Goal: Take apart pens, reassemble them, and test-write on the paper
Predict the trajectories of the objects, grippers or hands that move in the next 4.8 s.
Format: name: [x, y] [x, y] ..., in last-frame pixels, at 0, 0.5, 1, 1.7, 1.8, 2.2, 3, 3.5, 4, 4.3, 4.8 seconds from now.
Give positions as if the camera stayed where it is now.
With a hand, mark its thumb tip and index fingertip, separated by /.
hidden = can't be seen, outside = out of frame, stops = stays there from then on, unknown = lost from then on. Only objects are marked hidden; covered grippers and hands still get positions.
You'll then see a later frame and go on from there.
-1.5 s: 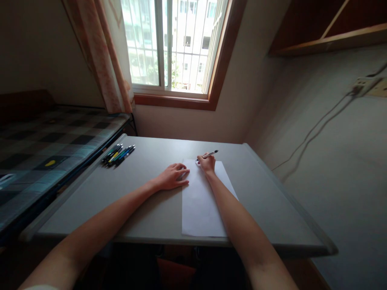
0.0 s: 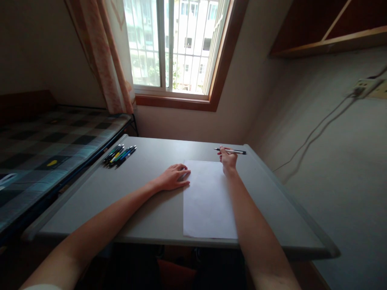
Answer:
black and white click pen: [231, 151] [226, 149] [219, 148] [220, 145] [218, 145] [205, 148] [174, 158] [176, 160] [177, 161] [176, 160] [188, 152]
white paper sheet: [207, 193] [203, 184] [199, 181] [195, 179] [191, 179] stops
left hand: [189, 184]/[192, 173] [184, 175]/[186, 169] [184, 175]/[186, 171] [181, 172]/[181, 169] [179, 169]/[178, 169] [179, 166]/[180, 164] [169, 152]/[171, 154] [172, 154]/[175, 156] [174, 155]/[177, 157] [174, 155]/[176, 156] [178, 156]/[180, 157]
right hand: [220, 145]/[222, 149] [226, 142]/[218, 143] [215, 145]/[212, 144] [222, 144]/[218, 143] [218, 146]/[219, 142] [205, 150]/[202, 149] [186, 169]/[181, 171] [185, 174]/[181, 174] [185, 177]/[181, 176] [185, 176]/[181, 174] [202, 149]/[199, 147]

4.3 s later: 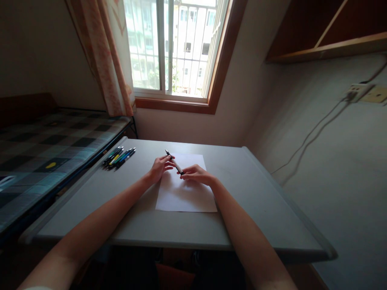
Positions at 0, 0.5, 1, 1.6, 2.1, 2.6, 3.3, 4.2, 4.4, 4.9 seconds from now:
black and white click pen: [174, 162] [186, 154] [216, 161] [215, 161] [213, 162] [213, 162] [211, 164] [203, 162] [200, 151] [230, 158]
right hand: [182, 178]/[178, 176] [199, 152]/[196, 150] [228, 147]/[223, 158] [224, 147]/[221, 157] [223, 148]/[221, 157] [223, 148]/[220, 155] [220, 148]/[218, 155] [207, 148]/[205, 152] [204, 154]/[208, 153] [232, 160]/[231, 158]

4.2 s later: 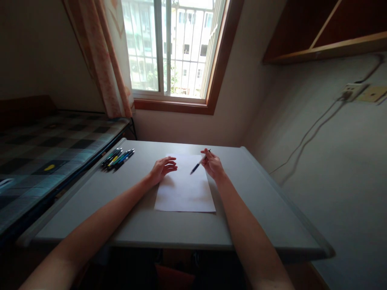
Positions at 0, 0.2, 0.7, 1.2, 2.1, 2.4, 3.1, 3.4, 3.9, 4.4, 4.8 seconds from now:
black and white click pen: [201, 162] [198, 151] [228, 158] [232, 162] [244, 160] stops
white paper sheet: [184, 180] [184, 180] [184, 180] [184, 180] [184, 180] [184, 180] [180, 177] [178, 175] [154, 164] [151, 163] [151, 163]
left hand: [171, 158]/[175, 159] [168, 158]/[173, 159] [167, 156]/[173, 158] [166, 156]/[173, 158] [169, 157]/[174, 159] [169, 158]/[174, 159] [180, 173]/[181, 174] [180, 182]/[181, 177] [161, 168]/[159, 164] [145, 156]/[144, 153] [134, 158]/[133, 158]
right hand: [205, 149]/[204, 153] [203, 154]/[206, 153] [230, 160]/[230, 158] [233, 166]/[234, 164] [251, 165]/[249, 164] [250, 164]/[249, 163] [213, 162]/[213, 162] [194, 168]/[193, 165] [188, 173]/[186, 171] [189, 173]/[187, 171] [185, 175]/[183, 172]

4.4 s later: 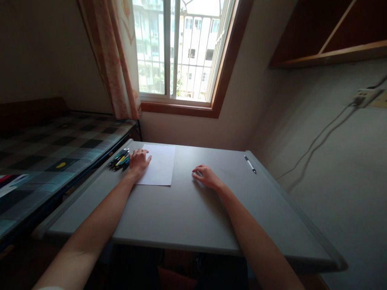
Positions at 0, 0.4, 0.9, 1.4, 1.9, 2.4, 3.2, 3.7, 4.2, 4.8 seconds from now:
black pen with clear middle: hidden hidden hidden [134, 160] [135, 160] [178, 163] [188, 161] stops
left hand: [151, 157]/[150, 154] [141, 159]/[139, 159] [138, 159]/[140, 160] [138, 158]/[141, 155] [139, 156]/[142, 154] [179, 165]/[184, 163] [176, 159]/[176, 161] [175, 159]/[175, 158] stops
right hand: [193, 176]/[192, 173] [189, 178]/[187, 174] [170, 199]/[166, 183] [171, 197]/[167, 181] [175, 191]/[171, 179] [189, 167]/[189, 160] [203, 161]/[202, 161] stops

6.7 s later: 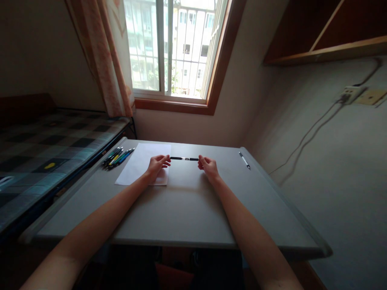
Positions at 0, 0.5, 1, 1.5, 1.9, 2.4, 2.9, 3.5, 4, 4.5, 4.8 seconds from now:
left hand: [170, 155]/[170, 161] [170, 155]/[172, 158] [172, 159]/[173, 156] [172, 158]/[173, 157] [172, 159]/[171, 164] [170, 156]/[170, 165] [176, 164]/[177, 161] [175, 162]/[176, 161] stops
right hand: [200, 155]/[199, 164] [199, 156]/[199, 166] [199, 156]/[199, 167] [198, 156]/[197, 166] [196, 158]/[196, 168] stops

